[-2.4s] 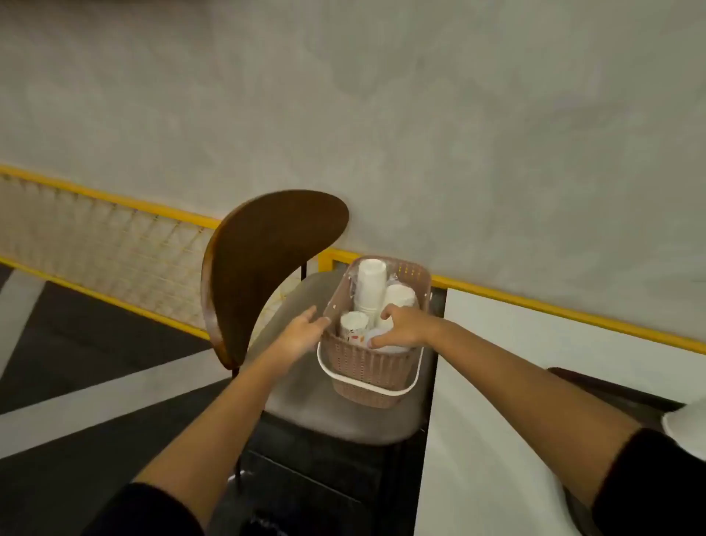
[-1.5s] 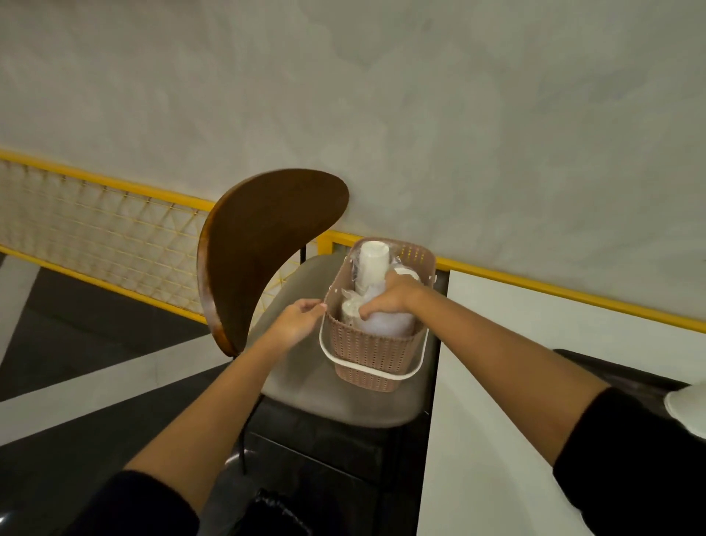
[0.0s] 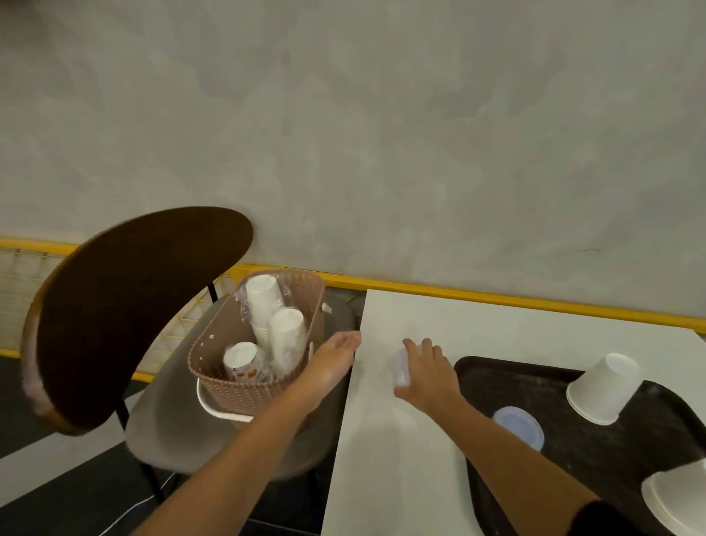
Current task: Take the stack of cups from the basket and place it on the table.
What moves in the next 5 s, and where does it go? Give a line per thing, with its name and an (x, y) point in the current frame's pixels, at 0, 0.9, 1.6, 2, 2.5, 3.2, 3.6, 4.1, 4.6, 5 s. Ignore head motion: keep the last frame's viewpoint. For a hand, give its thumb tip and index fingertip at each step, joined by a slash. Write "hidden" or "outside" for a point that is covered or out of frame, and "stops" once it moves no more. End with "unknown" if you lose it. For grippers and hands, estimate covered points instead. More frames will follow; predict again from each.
bag of plastic lids: (403, 368) hidden (425, 363) stops
wrapped stack of patterned paper cups: (245, 364) (245, 364) (245, 364) (241, 360) (239, 346) (404, 345) (422, 469) (411, 485) (411, 477) (411, 477)
left hand: (356, 333)/(362, 332) (334, 316)/(342, 310) (192, 326)/(191, 317) (198, 341)/(210, 337) (195, 337)/(198, 330) (279, 312)/(291, 308) (314, 330)/(326, 324) (290, 350)/(304, 347) (198, 344)/(200, 327) (197, 345)/(204, 333)
right hand: (390, 381)/(404, 336) (375, 357)/(397, 309) (242, 345)/(248, 319) (229, 378)/(243, 336) (224, 350)/(243, 301) (401, 330)/(442, 284) (400, 466)/(423, 406) (383, 469)/(413, 406) (300, 348)/(323, 311) (262, 338)/(280, 288)

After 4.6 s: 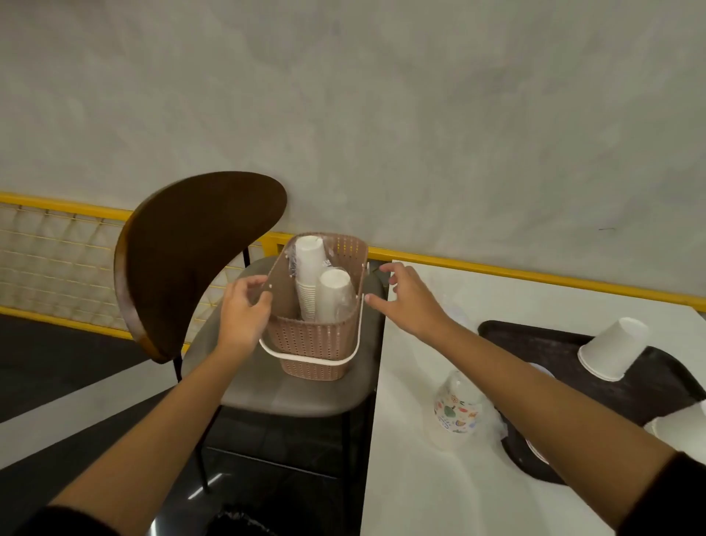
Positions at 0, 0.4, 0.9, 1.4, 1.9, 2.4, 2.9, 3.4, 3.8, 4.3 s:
shorter stack of white paper cups: (334, 295) (330, 302) (329, 307) (336, 253) (446, 286) (471, 482) (467, 494) (479, 495) stops
clear plastic cup sleeve: hidden hidden hidden (341, 253) (453, 288) (469, 483) (467, 496) (479, 495) stops
left hand: (267, 289)/(267, 275) (260, 292)/(262, 284) (260, 296)/(264, 288) (261, 292)/(259, 283) (330, 291)/(342, 286) (420, 408)/(431, 404) (394, 415)/(406, 410) (313, 339)/(320, 333) (268, 277)/(265, 261) (266, 285)/(272, 275)
right hand: (362, 294)/(379, 265) (315, 291)/(329, 248) (313, 307)/(324, 266) (326, 237)/(347, 204) (451, 268)/(472, 220) (461, 488)/(465, 419) (450, 514)/(451, 441) (381, 359)/(393, 321) (320, 271)/(339, 243) (294, 272)/(332, 249)

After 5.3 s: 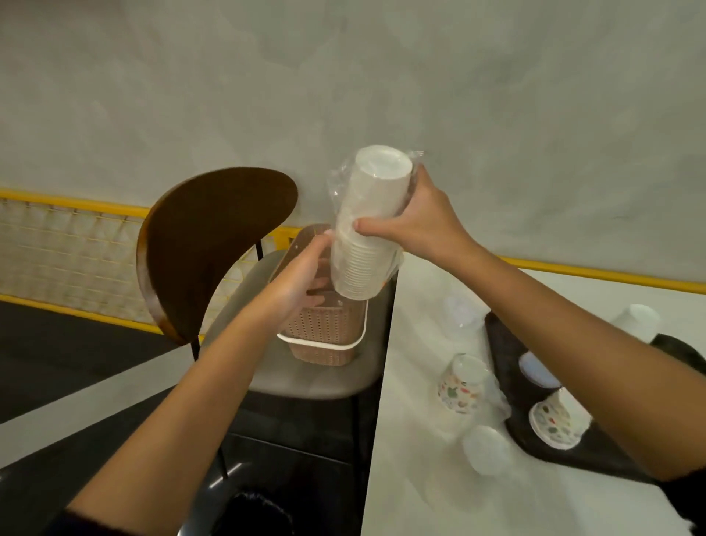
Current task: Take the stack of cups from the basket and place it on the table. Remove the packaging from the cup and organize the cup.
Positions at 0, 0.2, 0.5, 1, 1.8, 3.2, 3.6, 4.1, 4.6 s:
taller stack of white paper cups: (370, 223) (438, 236) (680, 324) outside outside outside outside outside outside
clear plastic cup sleeve: (367, 221) (433, 232) (663, 315) outside outside outside outside outside outside
left hand: (336, 229)/(350, 236) (391, 240)/(406, 253) (584, 309)/(599, 327) (673, 530)/(667, 524) outside outside/(586, 514) outside/(647, 535) outside/(622, 505) outside/(616, 501)
right hand: (352, 221)/(385, 170) (423, 238)/(461, 180) (673, 326)/outside outside outside outside outside outside/(618, 530) outside

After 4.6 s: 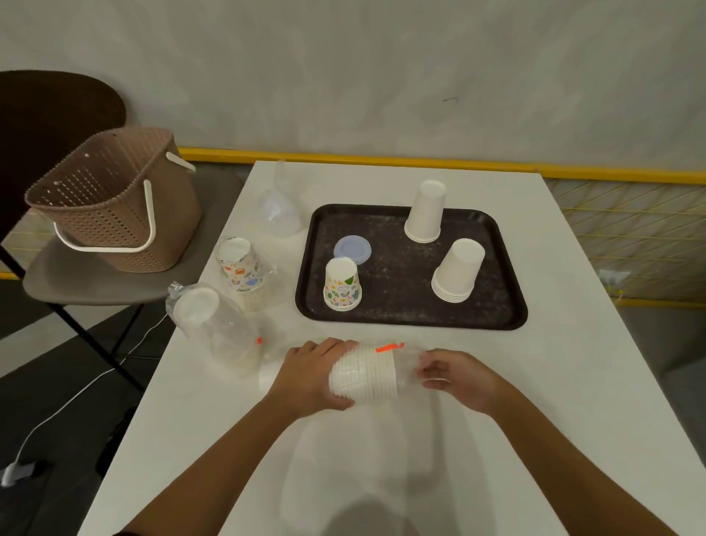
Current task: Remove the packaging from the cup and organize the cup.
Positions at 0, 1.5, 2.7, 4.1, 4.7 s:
taller stack of white paper cups: (334, 372) (369, 388) (483, 360) (494, 376) (488, 384)
clear plastic cup sleeve: (353, 372) (367, 386) (476, 350) (510, 337) (578, 237)
left hand: (357, 399)/(354, 338) (347, 355)/(358, 354) (453, 395)/(451, 325) (523, 409)/(513, 332) (549, 345)/(541, 293)
right hand: (420, 360)/(418, 363) (417, 345)/(418, 353) (465, 350)/(500, 301) (541, 267)/(543, 284) (631, 64)/(654, 87)

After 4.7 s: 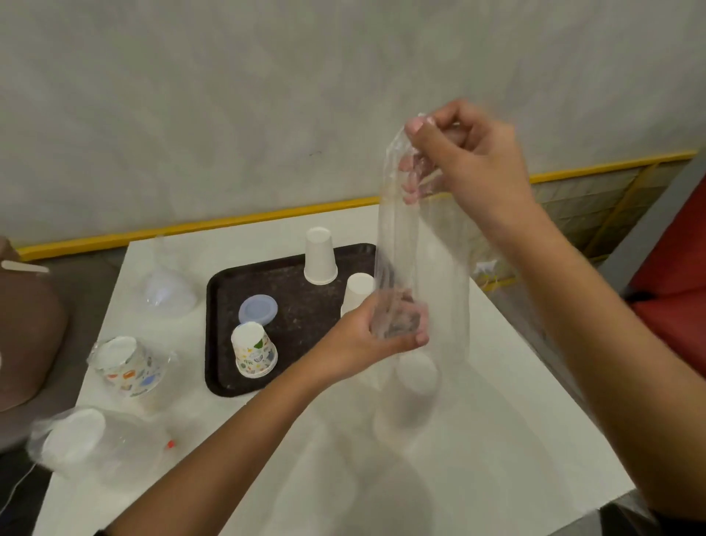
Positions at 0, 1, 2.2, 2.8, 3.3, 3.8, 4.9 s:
shorter stack of white paper cups: (101, 446) (101, 446) (101, 446) (101, 446) (114, 450) (191, 433) (177, 449)
clear plastic cup sleeve: (419, 249) (295, 165) (265, 232) stops
clear plastic cup sleeve: (101, 446) (101, 446) (101, 446) (101, 446) (94, 462) (174, 438) (184, 445)
left hand: (429, 339)/(414, 297) (221, 169)/(228, 166) (200, 210)/(203, 203) (125, 372)/(98, 339) (125, 438)/(104, 396) (153, 421)/(139, 405) (122, 501)/(154, 438)
right hand: (404, 123)/(421, 138) (354, 143)/(346, 140) (332, 179)/(327, 173) (240, 250)/(231, 246) (225, 399)/(215, 395) (259, 424)/(255, 418) (284, 366)/(280, 371)

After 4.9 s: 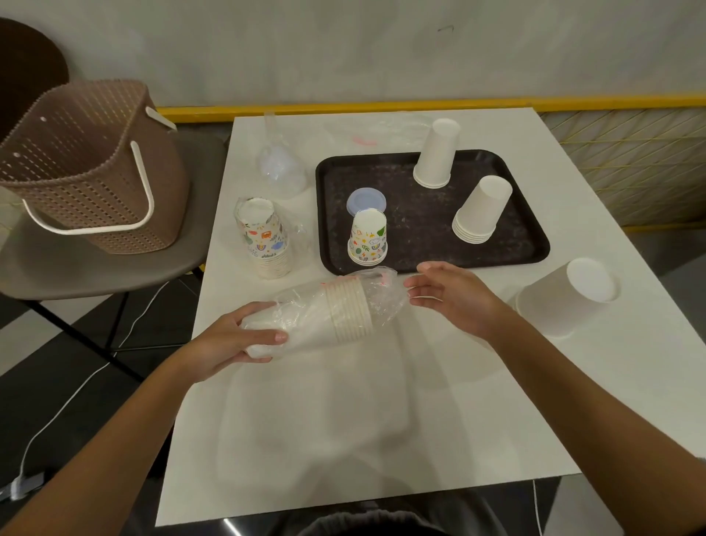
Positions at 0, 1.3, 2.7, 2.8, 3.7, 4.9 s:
shorter stack of white paper cups: (312, 317) (298, 323) (394, 320) (390, 319) (394, 301) (392, 334)
clear plastic cup sleeve: (333, 312) (294, 323) (393, 317) (389, 315) (394, 264) (458, 189)
left hand: (284, 343)/(288, 305) (284, 338)/(279, 296) (374, 324)/(368, 279) (392, 335)/(376, 269) (424, 311)/(400, 250) (433, 269)/(436, 267)
right hand: (416, 266)/(413, 269) (321, 361)/(320, 278) (380, 268)/(378, 266) (377, 259)/(373, 258) (378, 191)/(373, 189) (473, 59)/(479, 82)

